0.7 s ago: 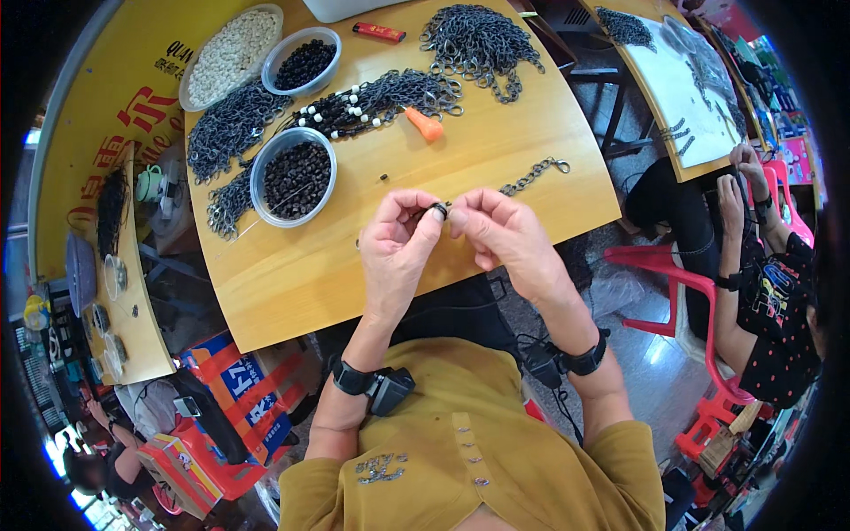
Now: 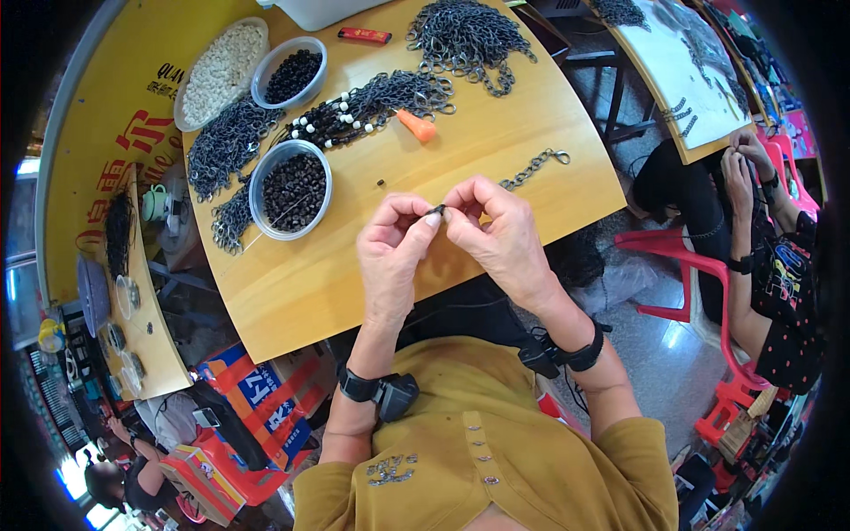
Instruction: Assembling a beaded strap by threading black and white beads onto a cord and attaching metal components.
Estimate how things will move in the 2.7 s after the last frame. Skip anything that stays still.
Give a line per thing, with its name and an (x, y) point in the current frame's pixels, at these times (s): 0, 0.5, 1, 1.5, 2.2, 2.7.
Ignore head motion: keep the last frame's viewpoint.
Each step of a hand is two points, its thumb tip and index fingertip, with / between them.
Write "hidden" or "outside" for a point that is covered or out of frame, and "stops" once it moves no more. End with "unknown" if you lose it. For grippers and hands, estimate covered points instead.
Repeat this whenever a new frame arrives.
beaded cord strap with metal chain ends: (440, 212) (440, 218) (454, 206) (466, 209) (481, 218) (471, 215)
left hand: (430, 218)/(426, 209) (428, 209)/(432, 207) (435, 216)/(439, 205) (452, 214)/(451, 212) (474, 250)/(479, 235) (459, 242)/(464, 236)
right hand: (448, 215)/(453, 209) (457, 215)/(454, 203) (469, 201)/(471, 190) (479, 192)/(482, 183) (489, 221)/(505, 249) (496, 222)/(499, 236)

